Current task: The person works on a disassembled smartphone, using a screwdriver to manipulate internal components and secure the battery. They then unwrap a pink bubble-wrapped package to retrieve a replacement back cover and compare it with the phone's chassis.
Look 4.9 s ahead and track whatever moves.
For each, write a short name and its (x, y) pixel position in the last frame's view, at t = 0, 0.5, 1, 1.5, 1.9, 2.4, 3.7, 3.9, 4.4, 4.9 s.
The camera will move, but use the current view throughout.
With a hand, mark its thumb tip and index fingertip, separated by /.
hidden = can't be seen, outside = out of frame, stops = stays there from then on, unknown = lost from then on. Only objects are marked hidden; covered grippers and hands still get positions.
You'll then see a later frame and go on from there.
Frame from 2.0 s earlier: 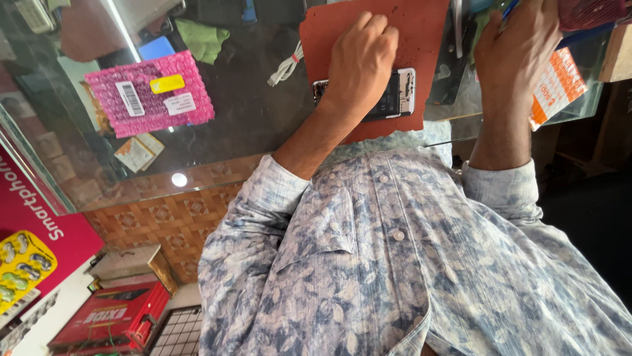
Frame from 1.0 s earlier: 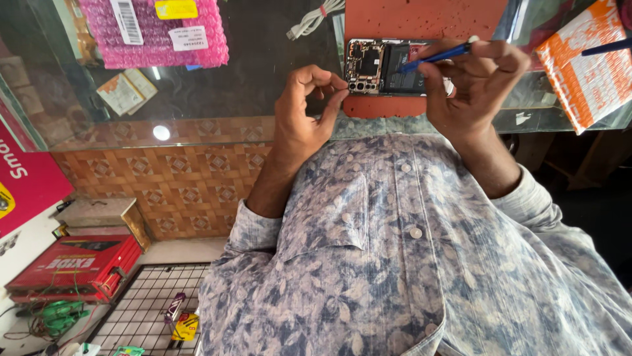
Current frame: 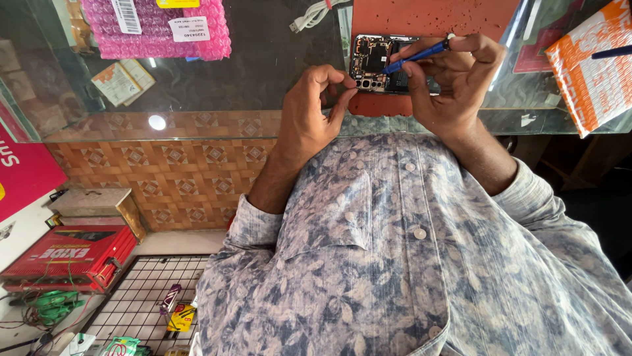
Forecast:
disassembled smartphone: (400, 67) (400, 67) (400, 67) (411, 59) stops
blue screwdriver: (419, 54) (419, 40) (460, 22) (504, 4) (535, 10) (503, 5) (473, 10) (467, 6) stops
left hand: (354, 91)/(338, 74) (355, 91)/(340, 76) (331, 81)/(309, 70) (344, 70)/(326, 61) (330, 55)/(310, 49) (331, 52)/(312, 47) (338, 53)/(320, 46) (339, 52)/(321, 46) (341, 53)/(323, 47) (347, 59)/(322, 48)
right hand: (410, 60)/(455, 40) (418, 42)/(463, 9) (531, 4)/outside (525, 2)/outside (533, 11)/(616, 14) (513, 8)/outside (503, 7)/outside outside (510, 27)/outside (496, 24)/(511, 14)

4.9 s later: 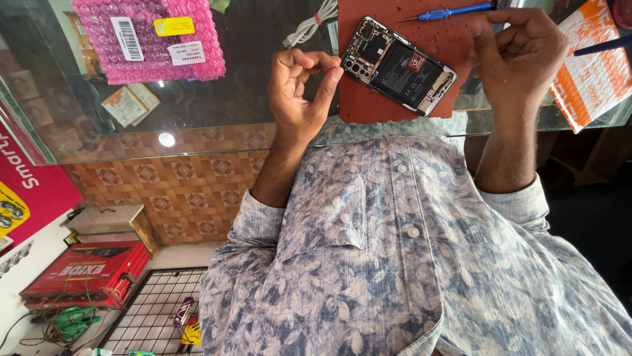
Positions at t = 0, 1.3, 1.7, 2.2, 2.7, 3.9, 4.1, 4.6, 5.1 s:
disassembled smartphone: (398, 66) (398, 66) (398, 66) (398, 66) (400, 74) (400, 74) (400, 76) (398, 66) (386, 72)
blue screwdriver: (447, 13) (474, 19) (466, 19) stops
left hand: (336, 72)/(311, 63) (338, 73)/(312, 61) (351, 74)/(327, 62) (394, 72)/(382, 65) (380, 108)/(373, 28) (382, 105)/(378, 39) (387, 101)/(380, 46) (333, 107)/(315, 82) (235, 40)/(174, 29)
right hand: (478, 30)/(492, 19) (476, 26)/(480, 23) (449, 49)/(451, 40) (398, 79)/(405, 71) (435, 39)/(443, 38) (426, 79)/(432, 56) (423, 80)/(429, 54) (417, 74)/(427, 49) (382, 73)/(383, 54)

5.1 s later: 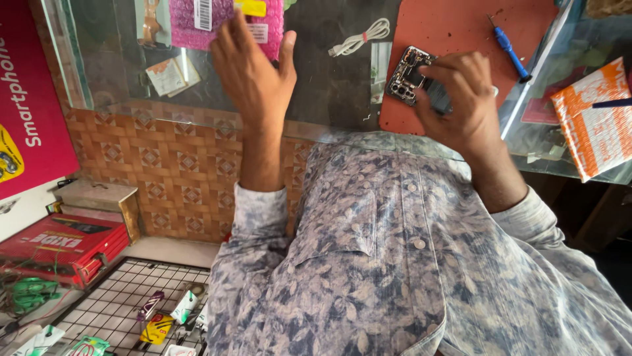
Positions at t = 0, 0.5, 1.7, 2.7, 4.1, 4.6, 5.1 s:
disassembled smartphone: (433, 87) (463, 91) (500, 102) stops
pink bubble-wrap pouch: (223, 18) (254, 32) (369, 61) (370, 61) (377, 72) (378, 75) (383, 71)
left hand: (289, 34)/(236, 11) (309, 30)/(283, 26) (378, 122)/(347, 34) (360, 97)/(356, 35) (365, 103)/(364, 46) (355, 107)/(355, 48) (373, 106)/(386, 44)
right hand: (420, 90)/(427, 71) (380, 109)/(387, 80) (363, 91)/(366, 76) (434, 60)/(441, 37) (425, 62)/(417, 54) (438, 65)/(427, 56) (407, 80)/(402, 70)

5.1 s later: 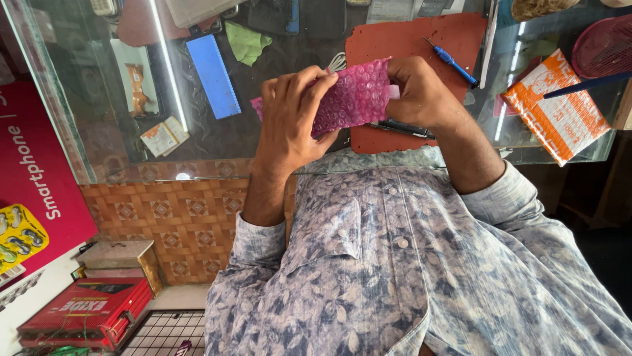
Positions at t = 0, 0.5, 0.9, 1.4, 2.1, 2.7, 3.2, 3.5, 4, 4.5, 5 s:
pink bubble-wrap pouch: (331, 99) (333, 78) (310, 75) (235, 82) (229, 82) stops
dark phone back cover: hidden hidden (396, 51) (360, 50) (357, 48) (349, 55) (339, 56) stops
small black motherboard shield: hidden hidden hidden (356, 51) (356, 50) (341, 58) (345, 58) (355, 43) (418, 29) (424, 37) (430, 34)
left hand: (341, 128)/(335, 75) (266, 76)/(254, 65) (238, 80)/(253, 87) (179, 92)/(186, 101) (312, 111)/(280, 60) (331, 105)/(307, 52) (332, 97)/(293, 43) (329, 95)/(291, 44) (326, 93)/(290, 41) (316, 85)/(295, 49) (308, 76)/(295, 47)
right hand: (365, 100)/(359, 93) (382, 76)/(375, 74) (396, 47)/(382, 50) (402, 29)/(396, 45) (399, 24)/(391, 37) (386, 34)/(401, 30) (354, 76)/(365, 46) (371, 49)/(382, 37) (446, 11)/(450, 12) (448, 66)/(448, 62) (354, 55)/(352, 48)

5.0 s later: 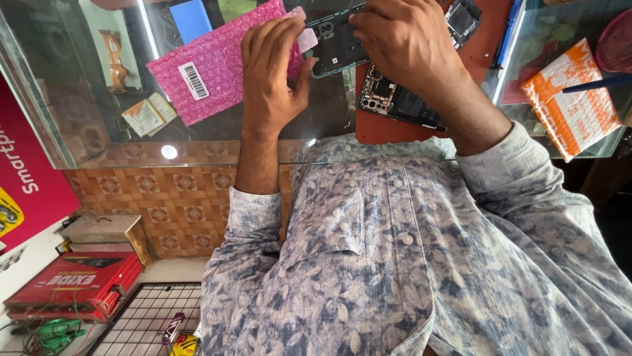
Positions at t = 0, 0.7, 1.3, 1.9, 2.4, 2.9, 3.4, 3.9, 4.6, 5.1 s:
pink bubble-wrap pouch: (223, 63) (218, 66) (220, 64) (227, 78) (232, 78) (268, 75) (301, 68) (342, 72) (347, 70) (334, 91)
left hand: (312, 56)/(300, 21) (312, 58)/(300, 23) (297, 54)/(289, 24) (289, 81)/(235, 16) (276, 76)/(232, 34) (314, 82)/(282, 37) (352, 83)/(346, 41) (397, 116)/(365, 56) (359, 82)/(350, 81) (416, 103)/(414, 87)
right hand: (364, 34)/(363, 26) (391, 37)/(392, 46) (424, 42)/(420, 50) (437, 44)/(436, 39) (434, 50)/(435, 44) (386, 59)/(384, 52) (478, 22)/(463, 25) (386, 59)/(392, 60) (403, 68)/(423, 50) (416, 103)/(393, 81)

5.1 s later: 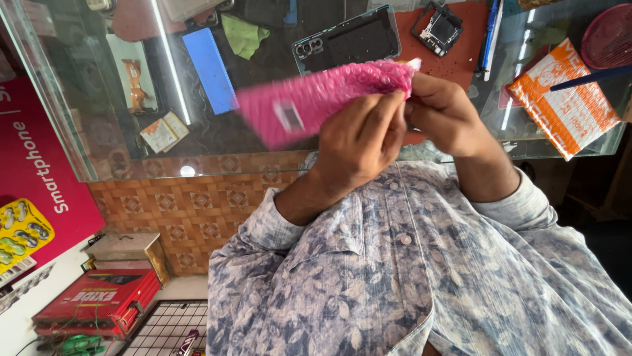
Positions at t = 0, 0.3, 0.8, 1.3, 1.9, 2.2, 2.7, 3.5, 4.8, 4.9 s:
disassembled smartphone: (388, 103) (388, 103) (388, 103) (388, 103) (388, 103) (388, 103) (388, 103) (388, 103) (482, 81) (482, 81)
pink bubble-wrap pouch: (324, 99) (332, 95) (352, 59) (329, 66) (246, 59) (234, 62) (225, 60) (244, 44) (292, 25) (293, 26)
left hand: (401, 105)/(397, 89) (411, 113)/(409, 91) (408, 132)/(403, 107) (340, 107)/(265, 25) (194, 53)/(196, 25) (179, 61)/(138, 30) (140, 60)/(146, 28) (153, 46)/(175, 11) outside outside
right hand: (403, 106)/(379, 87) (431, 100)/(399, 88) (467, 46)/(393, 63) (412, 15)/(341, 50) (413, 15)/(357, 29) (404, 25)/(375, 16) (457, 21)/(430, 25) (452, 64)/(443, 59) (438, 95)/(451, 73) (436, 94)/(447, 72)

